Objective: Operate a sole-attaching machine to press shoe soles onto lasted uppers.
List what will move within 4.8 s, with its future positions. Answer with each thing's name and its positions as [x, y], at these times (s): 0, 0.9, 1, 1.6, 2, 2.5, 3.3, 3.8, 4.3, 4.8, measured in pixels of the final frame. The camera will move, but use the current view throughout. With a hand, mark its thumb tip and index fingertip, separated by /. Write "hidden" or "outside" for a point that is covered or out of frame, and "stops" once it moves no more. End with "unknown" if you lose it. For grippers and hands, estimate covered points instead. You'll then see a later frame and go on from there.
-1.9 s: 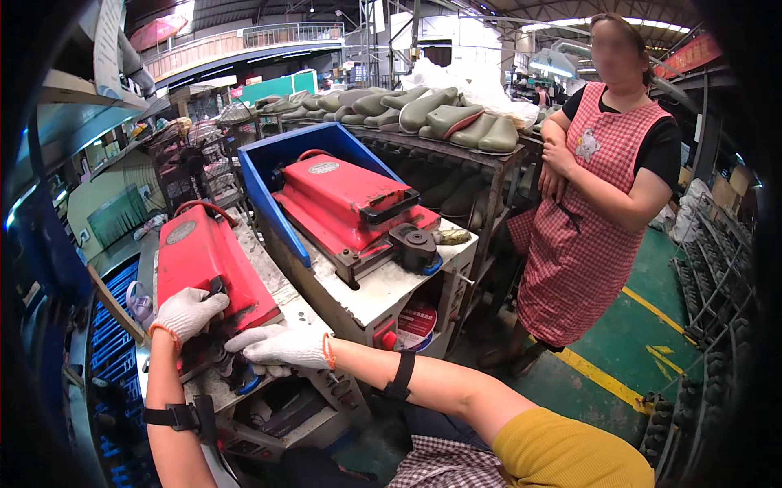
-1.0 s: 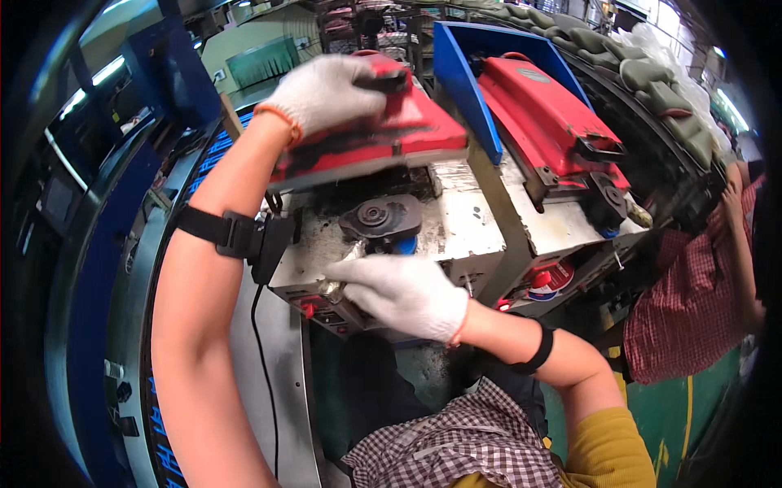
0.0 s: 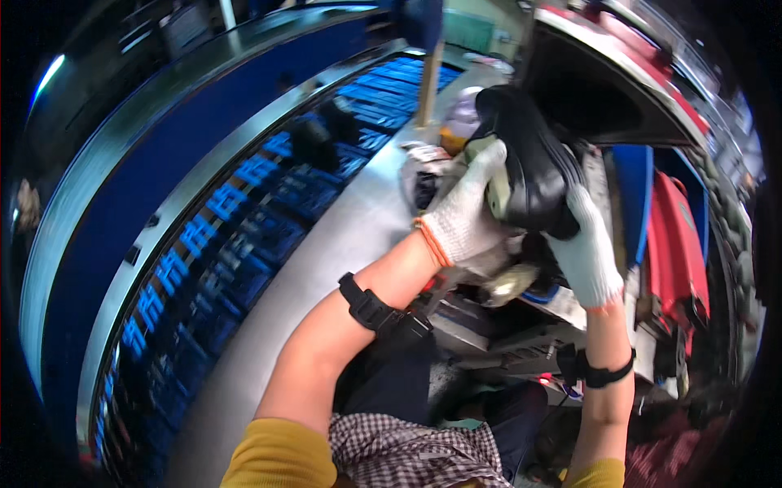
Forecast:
red press lid with black handle: [617, 79] [617, 79] [617, 79] [617, 79] [617, 79] [617, 79] [599, 85] [565, 161] stops
cam latch with tape-wrapped lever: [525, 271] [525, 271] [525, 271] [525, 271] [525, 271] [525, 271] [525, 271] [517, 258] [551, 264] [564, 268]
black shoe on green last: [528, 161] [252, 180] hidden hidden hidden hidden hidden hidden hidden hidden
black shoe on green last: hidden hidden hidden hidden [243, 243] [549, 173] [554, 156] hidden hidden hidden
left hand: [508, 163]/[524, 158] [258, 190]/[244, 185] [249, 198]/[249, 198] [242, 237]/[257, 231] [204, 255]/[234, 240] [515, 131]/[499, 115] [642, 54]/[632, 38] [604, 203]/[561, 200] [593, 226]/[550, 219] [601, 185]/[594, 176]
right hand: [547, 213]/[547, 164] [585, 281]/[595, 264] [570, 277]/[582, 261] [569, 273]/[578, 258] [528, 272]/[537, 217] [564, 148]/[554, 127] [582, 212]/[584, 191] [467, 308]/[443, 287] [560, 292]/[524, 285] [685, 343]/[688, 338]

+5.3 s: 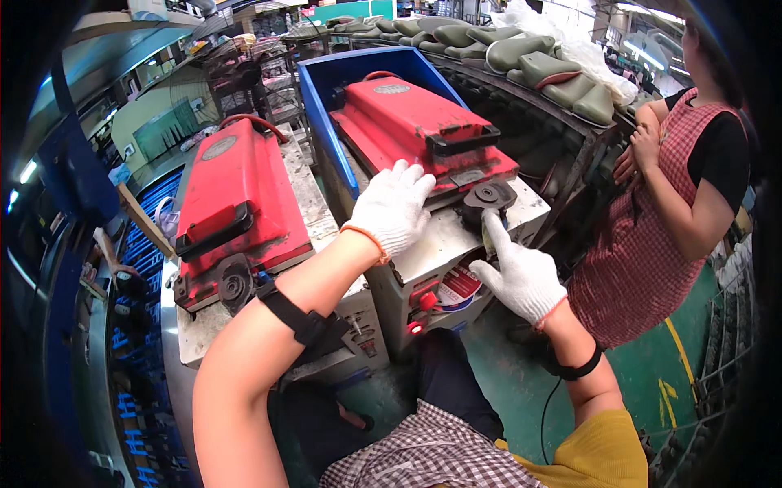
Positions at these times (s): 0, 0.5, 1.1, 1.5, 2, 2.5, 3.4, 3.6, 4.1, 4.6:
red press lid with black handle: [418, 132] [452, 57] [444, 44] [425, 52] stops
black shoe on green last: hidden [417, 142] [453, 148] [414, 289] [402, 368] [382, 373] [309, 359] [242, 383] [173, 429] [131, 399]
left hand: [421, 209]/[425, 180] [438, 61]/[419, 39] [395, 54]/[366, 24] [358, 264]/[352, 184] [381, 383]/[348, 309] [279, 352]/[312, 291] [279, 464]/[274, 368] [271, 450]/[256, 389] [167, 431]/[165, 426] [133, 392]/[116, 395]
right hand: [479, 260]/[489, 220] [424, 160]/[433, 127] [489, 127]/[467, 146] [507, 309]/[459, 293] [453, 351]/[414, 352] [421, 371]/[390, 367] [406, 374]/[363, 365] [327, 443]/[297, 371] [395, 296]/[378, 273] [378, 287]/[364, 266]

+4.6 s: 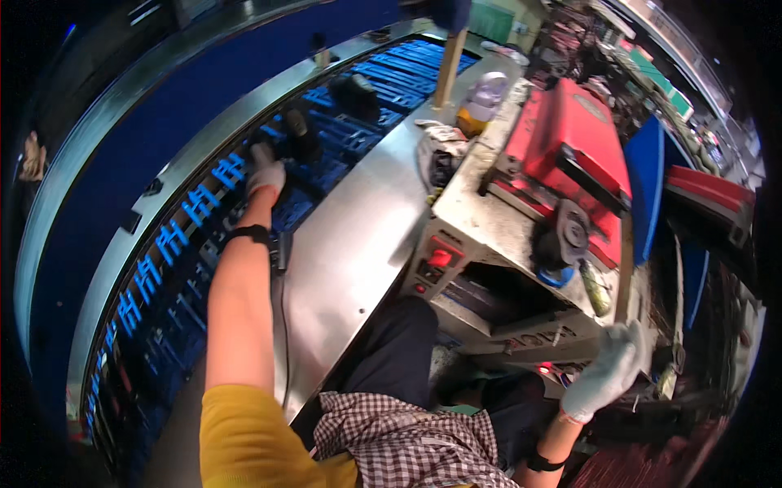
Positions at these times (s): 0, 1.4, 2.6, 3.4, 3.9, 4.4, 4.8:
black shoe on green last: hidden hidden hidden [187, 227] [241, 227] [360, 230] [534, 237]
left hand: [272, 158]/[248, 141] [338, 233]/[336, 223] [339, 232]/[336, 222] [182, 230]/[158, 236] [214, 206]/[208, 193] [194, 223]/[214, 217] [477, 325]/[505, 227]
right hand: [626, 343]/[627, 320] [555, 261]/[573, 235] [559, 261]/[580, 235] [580, 258]/[589, 231] [574, 264]/[590, 241] [564, 261]/[577, 238] [581, 350]/[575, 254]

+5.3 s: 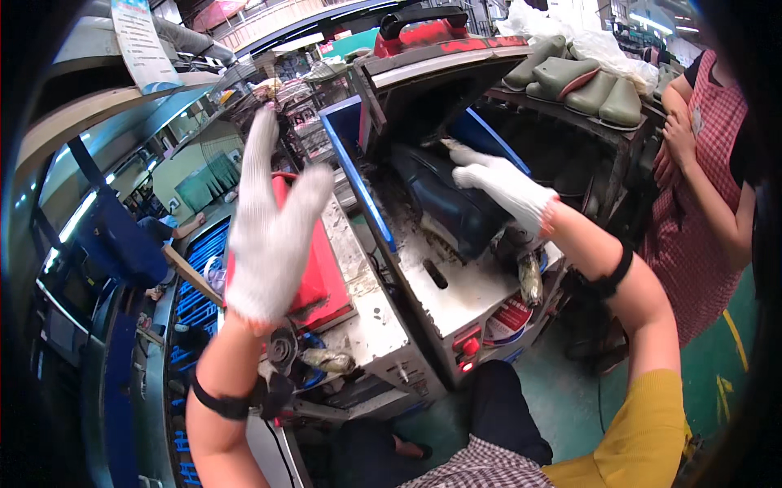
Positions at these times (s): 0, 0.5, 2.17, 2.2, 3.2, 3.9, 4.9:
red press lid with black handle: [437, 79] [422, 77] [428, 171] [426, 170] [434, 175] stops
left hand: [319, 170]/[265, 116] [419, 18]/[407, 10] [469, 223]/[473, 186] [468, 223]/[471, 187] [294, 283]/[276, 295] [296, 285]/[275, 295] [297, 280]/[274, 289]
right hand: [456, 175]/[451, 153] [427, 194]/[432, 172] [515, 203]/[513, 185] [493, 205]/[488, 184] [470, 199]/[473, 192] stops

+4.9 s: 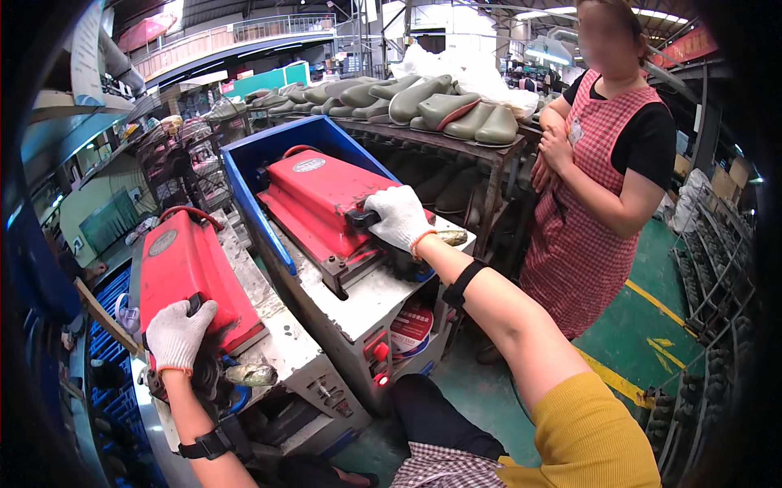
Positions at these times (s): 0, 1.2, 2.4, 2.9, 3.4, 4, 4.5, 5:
left hand: [212, 305]/[190, 318] [212, 307]/[193, 324] [214, 306]/[193, 319] [214, 306]/[192, 321] [214, 306]/[192, 320] [214, 307]/[194, 320] [214, 307]/[194, 321] [209, 323]/[200, 330]
right hand: [370, 220]/[370, 214] [367, 222]/[372, 215] [366, 221]/[373, 215] [367, 221]/[373, 215] [370, 220]/[374, 215] [369, 220]/[374, 215] [365, 222]/[365, 212] [226, 416]/[207, 380]

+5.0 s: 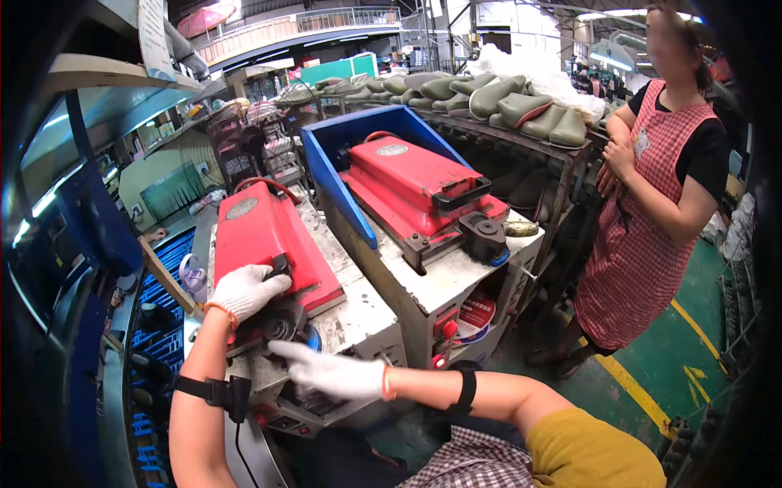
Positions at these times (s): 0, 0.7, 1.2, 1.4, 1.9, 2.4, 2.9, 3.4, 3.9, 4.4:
red press lid with black handle: [269, 250] [232, 200] [212, 180] stops
cam latch with tape-wrapped lever: [283, 332] [274, 349] stops
black shoe on green last: hidden [249, 271] [241, 263] [204, 307] [158, 437] hidden hidden hidden hidden hidden
black shoe on green last: hidden hidden hidden hidden hidden hidden hidden [168, 455] [259, 268] [251, 261]
left hand: [286, 282]/[273, 290] [229, 189]/[209, 155] [193, 306]/[202, 293] [178, 320]/[198, 294] [151, 413]/[154, 416] [171, 475]/[161, 467] [160, 456]/[158, 442] [154, 472]/[168, 455] [182, 267]/[155, 230] [200, 125]/[195, 117]
right hand: [290, 369]/[276, 335] [262, 289]/[255, 269] [250, 235]/[248, 244] [227, 273]/[217, 273] [321, 262]/[315, 233] [299, 322]/[289, 300] [312, 317]/[303, 293] [233, 357]/[217, 322] [244, 248]/[257, 224] [238, 286]/[253, 264]

